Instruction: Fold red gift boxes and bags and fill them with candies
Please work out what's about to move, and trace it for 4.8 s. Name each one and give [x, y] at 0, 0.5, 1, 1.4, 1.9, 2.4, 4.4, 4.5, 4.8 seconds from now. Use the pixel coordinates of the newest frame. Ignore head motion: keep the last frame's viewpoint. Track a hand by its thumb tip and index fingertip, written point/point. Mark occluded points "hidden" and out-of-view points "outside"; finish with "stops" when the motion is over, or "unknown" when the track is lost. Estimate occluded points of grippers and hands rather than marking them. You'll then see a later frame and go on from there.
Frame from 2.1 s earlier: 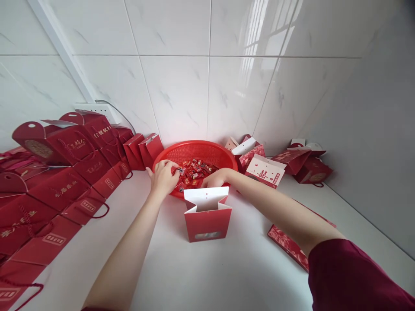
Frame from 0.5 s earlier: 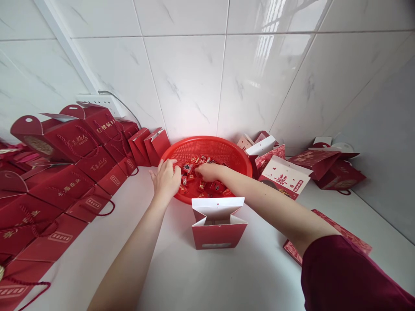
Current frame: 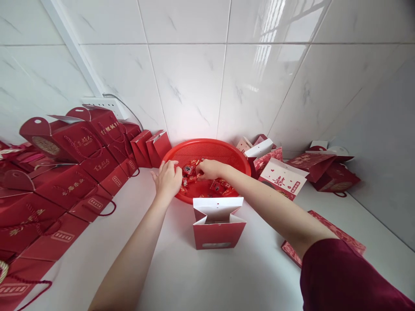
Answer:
red gift bag with window: [219, 230] [219, 230] [219, 230] [219, 230] [219, 230] [219, 230] hidden [221, 239] [226, 239]
small red and gold candy: hidden [226, 172] [246, 211] [243, 212] [241, 189] [238, 198] [232, 243] hidden hidden
left hand: [177, 168]/[180, 163] [180, 160]/[183, 158] [243, 217]/[240, 211] [244, 220]/[236, 224] [233, 194]/[240, 193] [241, 206]/[238, 200] unknown
right hand: [199, 181]/[199, 177] [226, 175]/[224, 172] [246, 227]/[245, 209] [247, 221]/[245, 218] [253, 211]/[241, 216] [246, 205]/[241, 200] [259, 249]/[243, 259] [251, 222]/[240, 233] [255, 226]/[251, 237]

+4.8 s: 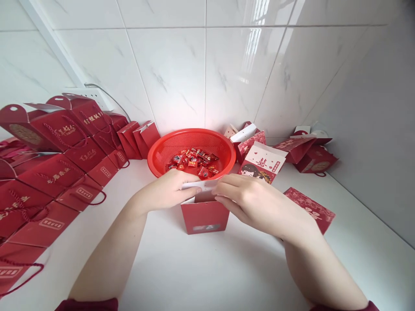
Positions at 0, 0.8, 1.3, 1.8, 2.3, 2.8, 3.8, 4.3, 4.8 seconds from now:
pink candy packet with gold edges: hidden hidden [196, 152] [196, 151] [207, 160] [221, 190] [223, 195] [226, 203] [212, 168]
left hand: [201, 189]/[204, 193] [189, 153]/[189, 149] [197, 158]/[196, 155] [199, 156]/[196, 155] [214, 175]/[207, 178] [226, 213]/[213, 211] [225, 205]/[219, 212] [228, 216]/[221, 223] [214, 185]/[216, 186]
right hand: [226, 195]/[223, 206] [250, 187]/[247, 190] [253, 177]/[255, 184] [251, 178]/[254, 185] [229, 172]/[229, 183] [225, 190]/[236, 206] [233, 205]/[231, 210] [230, 217]/[232, 217] [220, 184]/[218, 182]

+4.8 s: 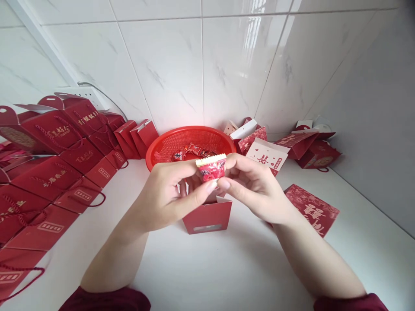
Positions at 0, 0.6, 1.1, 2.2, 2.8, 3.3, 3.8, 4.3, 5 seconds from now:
red gift bag with window: [207, 215] [215, 228] [214, 221] [224, 207] [225, 224] [227, 241] [222, 213] [219, 210] [215, 204]
pink candy packet with gold edges: [211, 168] [249, 176] [250, 178] [261, 156] [248, 161] [246, 159] [234, 171] [209, 178] [219, 188]
left hand: [213, 186]/[216, 187] [208, 223]/[181, 234] [208, 208]/[187, 219] [212, 215]/[217, 221] unknown
right hand: [220, 186]/[217, 183] [251, 178]/[249, 172] [248, 184]/[252, 180] [276, 163]/[272, 164] [265, 168]/[261, 168] [262, 166]/[259, 165] [253, 181]/[251, 178] [225, 186]/[226, 188] [225, 192]/[231, 195]

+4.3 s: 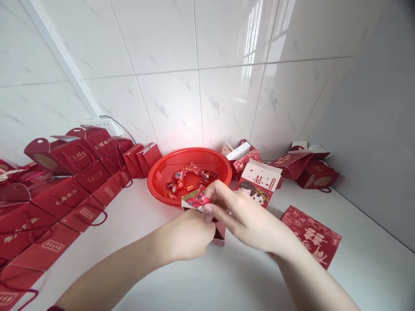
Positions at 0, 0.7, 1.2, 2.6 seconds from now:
red gift bag with window: [210, 230] [206, 224] [203, 222] [211, 208]
pink candy packet with gold edges: [196, 200] [208, 208] hidden hidden
right hand: [210, 207]/[211, 208] [213, 213]/[219, 216] [216, 226]/[212, 238] [242, 198]/[228, 199]

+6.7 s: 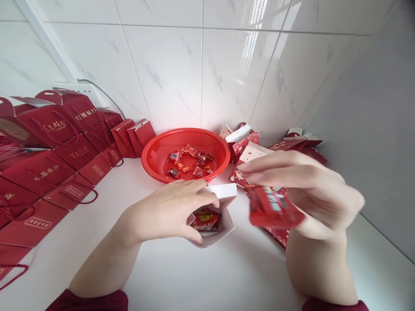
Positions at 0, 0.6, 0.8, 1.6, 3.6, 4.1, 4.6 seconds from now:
red gift bag with window: [213, 218] [213, 225] [214, 239] [199, 209] [199, 209] [192, 210] [87, 146]
red candy with white lettering: [274, 207] [294, 211] [299, 213] hidden hidden hidden hidden
left hand: [206, 236]/[210, 216] [202, 239]/[206, 224] [201, 250]/[216, 235] [192, 190]/[180, 198] [194, 194]/[179, 188] [180, 190]/[164, 193] [58, 144]/[46, 143]
right hand: [260, 203]/[253, 192] [289, 215]/[284, 218] [291, 215]/[288, 218] [212, 175]/[204, 168] [208, 199]/[201, 201] [205, 194]/[202, 201] [200, 188]/[196, 183]

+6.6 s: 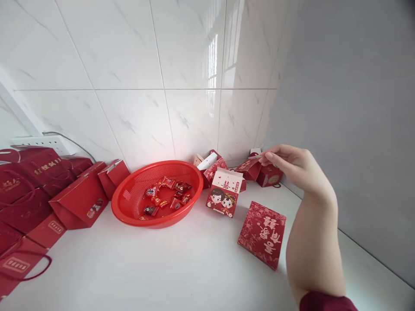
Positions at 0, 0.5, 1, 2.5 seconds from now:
dark red gift box: [250, 167] [251, 167] [244, 164] [242, 173]
right hand: [265, 154]/[261, 159] [257, 166]/[259, 167] [253, 164]/[255, 166] [206, 190]/[198, 188]

